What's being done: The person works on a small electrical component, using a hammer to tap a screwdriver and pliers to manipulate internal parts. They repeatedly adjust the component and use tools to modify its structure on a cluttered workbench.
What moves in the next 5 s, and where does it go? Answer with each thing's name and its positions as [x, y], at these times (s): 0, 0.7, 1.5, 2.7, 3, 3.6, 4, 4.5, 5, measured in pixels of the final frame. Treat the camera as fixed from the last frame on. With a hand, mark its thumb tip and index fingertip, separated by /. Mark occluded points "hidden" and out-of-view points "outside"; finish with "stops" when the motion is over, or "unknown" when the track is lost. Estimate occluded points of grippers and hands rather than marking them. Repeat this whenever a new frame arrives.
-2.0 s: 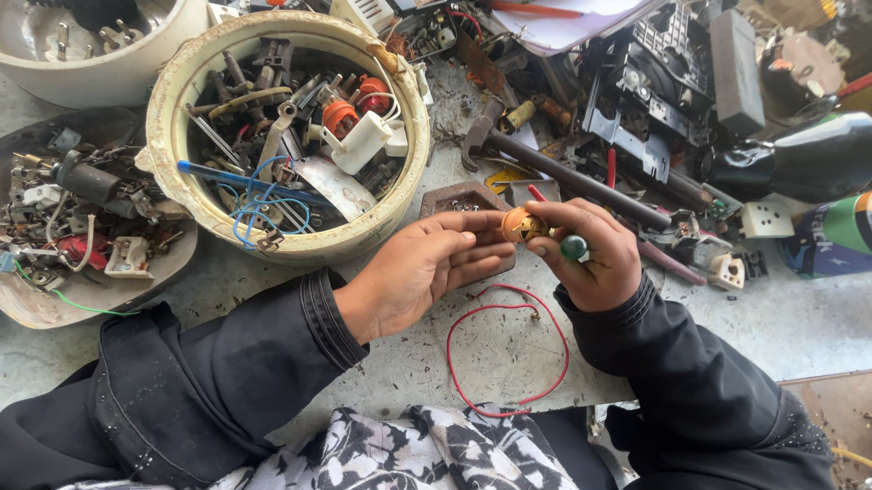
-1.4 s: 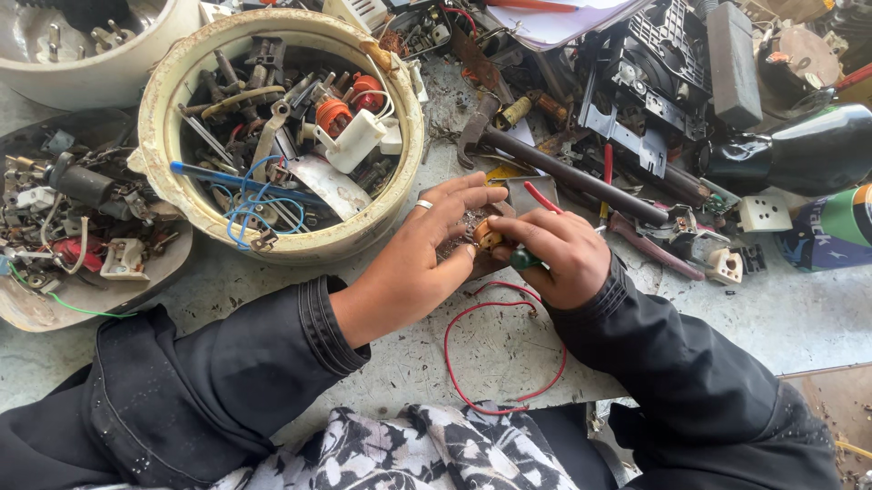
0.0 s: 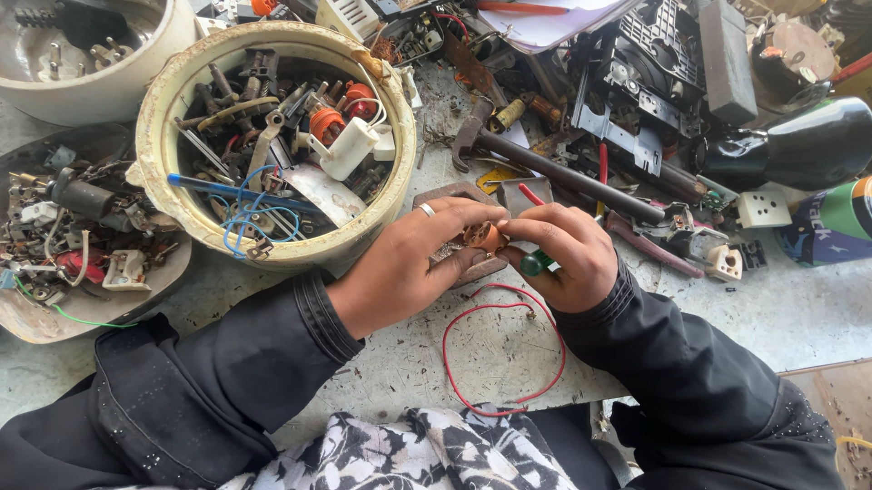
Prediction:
small orange round electrical component: [485, 237] [482, 230] [472, 226] [481, 252] [478, 246] [485, 255] [484, 254] [486, 234] [474, 235]
green-handled screwdriver: [534, 261] [548, 263] [543, 191] [540, 138] stops
left hand: [476, 258]/[500, 211] [471, 237]/[490, 205] [470, 250]/[478, 207] [481, 275]/[499, 238] [480, 271]/[498, 233] [482, 264]/[485, 230] [481, 265]/[480, 239] [476, 261]/[483, 217] [479, 263]/[483, 217]
right hand: [506, 256]/[507, 227] [508, 254]/[515, 224] [545, 200]/[535, 168] [499, 270]/[508, 247] [504, 262]/[507, 242] [483, 277]/[494, 235] [490, 266]/[489, 237] [501, 254]/[496, 214] [531, 223]/[526, 203]

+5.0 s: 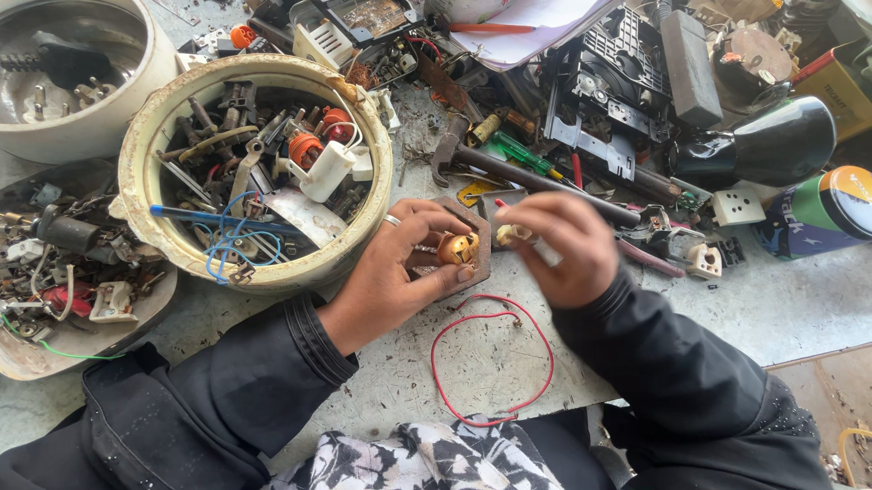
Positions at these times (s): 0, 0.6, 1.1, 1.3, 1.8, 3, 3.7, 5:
small orange round electrical component: [458, 248] [445, 234] [440, 224] [434, 226] [445, 252] hidden hidden [441, 218]
pliers with red and yellow handles: [572, 191] [572, 191] [557, 232] [557, 203] [626, 209] [512, 289] [507, 277] [524, 215]
left hand: [465, 275]/[466, 230] [452, 245]/[464, 220] [441, 229]/[459, 216] [438, 231]/[454, 219] [437, 253]/[461, 249] [487, 311]/[499, 301] [476, 285]/[473, 258] [449, 248]/[442, 196]
right hand: [514, 233]/[507, 214] [553, 184]/[543, 174] [549, 244]/[540, 212] [564, 217]/[558, 193] [653, 216]/[665, 204] [621, 356]/[462, 281] [546, 351]/[457, 254] [544, 239]/[557, 184]

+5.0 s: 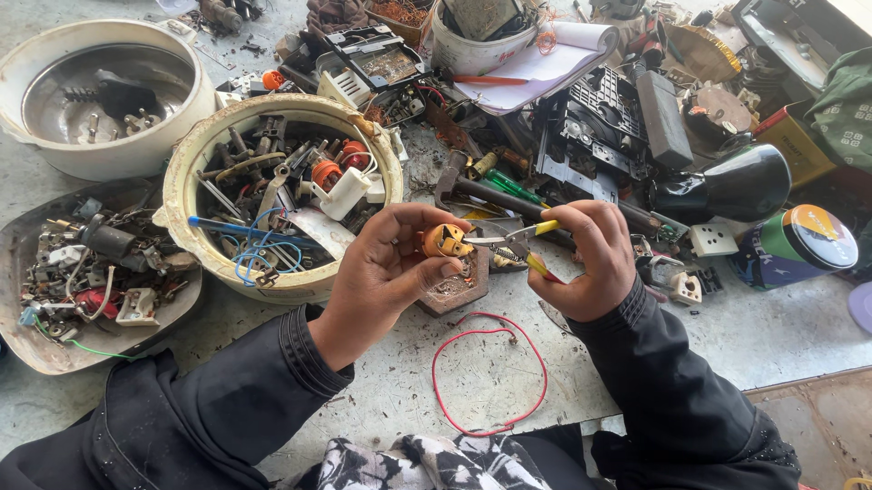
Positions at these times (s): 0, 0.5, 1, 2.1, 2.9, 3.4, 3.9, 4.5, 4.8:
small orange round electrical component: [446, 241] [440, 238] [444, 242] [422, 282] [427, 282] [428, 284] [430, 288] stops
pliers with red and yellow handles: [520, 240] [525, 239] [522, 244] [494, 285] [489, 289] stops
left hand: [452, 268]/[447, 222] [447, 263]/[445, 220] [448, 267]/[446, 225] [450, 293]/[420, 275] [447, 301]/[434, 267] [456, 304]/[459, 248] [457, 304]/[447, 187] [454, 305]/[442, 284] [456, 308]/[437, 291]
right hand: [539, 266]/[550, 215] [547, 245]/[566, 208] [540, 252]/[559, 218] [526, 289]/[531, 264] [516, 321]/[509, 284] [509, 309]/[515, 257] [505, 308]/[514, 259] [504, 312]/[511, 266] [503, 304]/[512, 263]

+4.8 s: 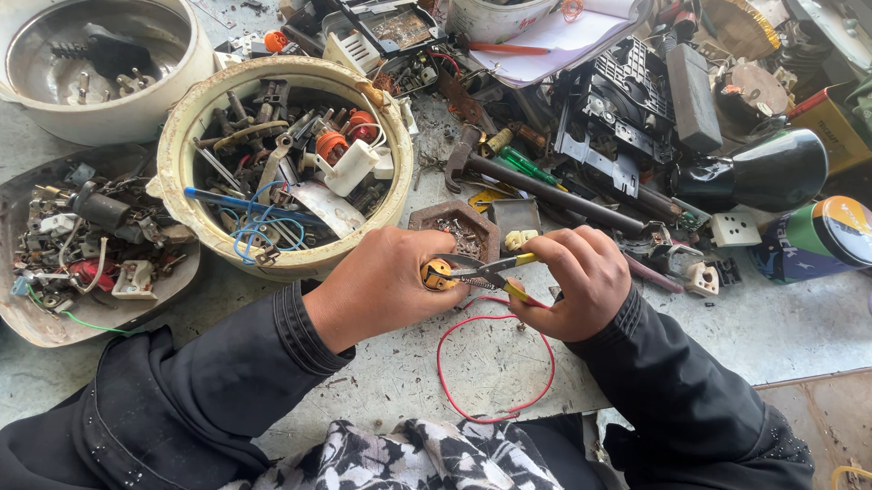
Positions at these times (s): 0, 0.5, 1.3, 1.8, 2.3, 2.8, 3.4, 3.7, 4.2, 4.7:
small orange round electrical component: [437, 274] [441, 275] [444, 281] [432, 255] [449, 237] [455, 235] [447, 253] [443, 263] [439, 274] [441, 273]
pliers with red and yellow handles: [496, 274] [494, 278] [501, 283] [506, 279] [511, 256] [513, 257] [508, 269] [505, 275] [504, 283] [513, 283]
left hand: [464, 290]/[445, 273] [458, 289]/[441, 271] [466, 294]/[443, 268] [465, 266]/[452, 235] [466, 271]/[467, 219] [468, 266]/[488, 224] [464, 281]/[459, 242] [458, 280]/[445, 247] [463, 276]/[440, 260] [456, 283]/[430, 271]
right hand: [512, 288]/[524, 246] [515, 304]/[519, 265] [522, 325]/[515, 290] [525, 302]/[523, 252] [524, 287]/[530, 237] [527, 289]/[531, 236] [529, 292]/[532, 247] [523, 293]/[534, 252] [524, 305]/[528, 266] [528, 287]/[543, 262]

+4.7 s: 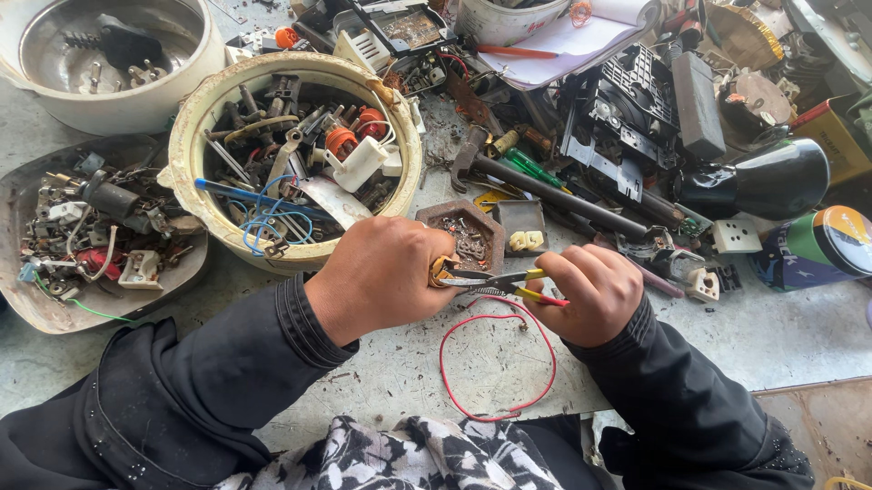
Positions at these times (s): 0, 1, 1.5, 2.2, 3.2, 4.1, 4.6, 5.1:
small orange round electrical component: [441, 272] [478, 271] [462, 255] [455, 273] [462, 261] [465, 266] [459, 283] [461, 285]
pliers with red and yellow handles: [512, 283] [546, 273] [541, 275] [524, 280] [545, 274] [521, 278] [519, 292] [519, 293]
left hand: [456, 282]/[430, 270] [485, 299]/[464, 286] [493, 270]/[473, 250] [466, 265]/[449, 257] [476, 293]/[460, 284] [473, 270]/[468, 251] [467, 305]/[497, 239] [472, 304]/[453, 284]
right hand: [527, 288]/[544, 262] [555, 252]/[580, 249] [550, 284]/[566, 244] [541, 281]/[556, 257] [567, 249]/[581, 260] [533, 285]/[554, 252] [532, 293]/[546, 265] [531, 294]/[546, 269]

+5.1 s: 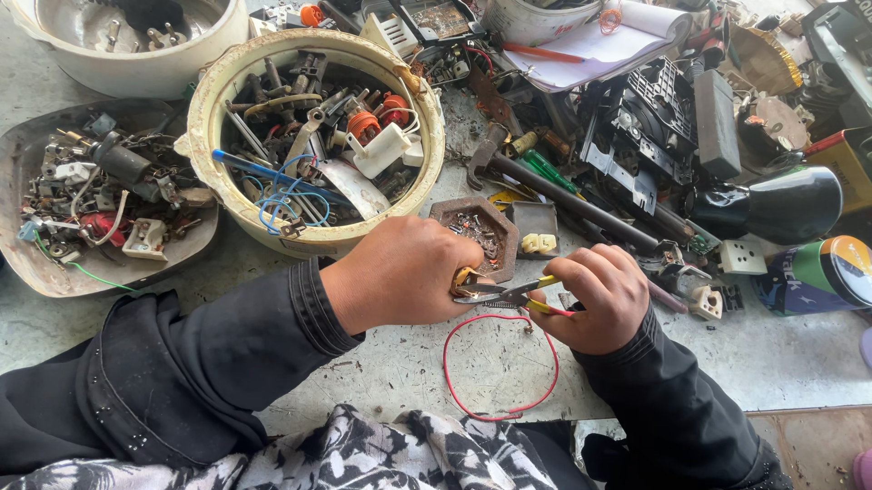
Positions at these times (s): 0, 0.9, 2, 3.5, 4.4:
small orange round electrical component: [465, 282] [480, 282] [464, 260] [491, 268] [489, 266]
pliers with red and yellow handles: [523, 294] [544, 291] [594, 199] [604, 208] [604, 208]
left hand: [474, 301]/[456, 279] [511, 315]/[501, 313] [484, 288]/[477, 234] [489, 287]/[514, 250] [470, 277]/[500, 245]
right hand: [533, 296]/[552, 273] [578, 261]/[585, 265] [592, 223]/[601, 178] [543, 263]/[546, 228] [617, 212]/[610, 192]

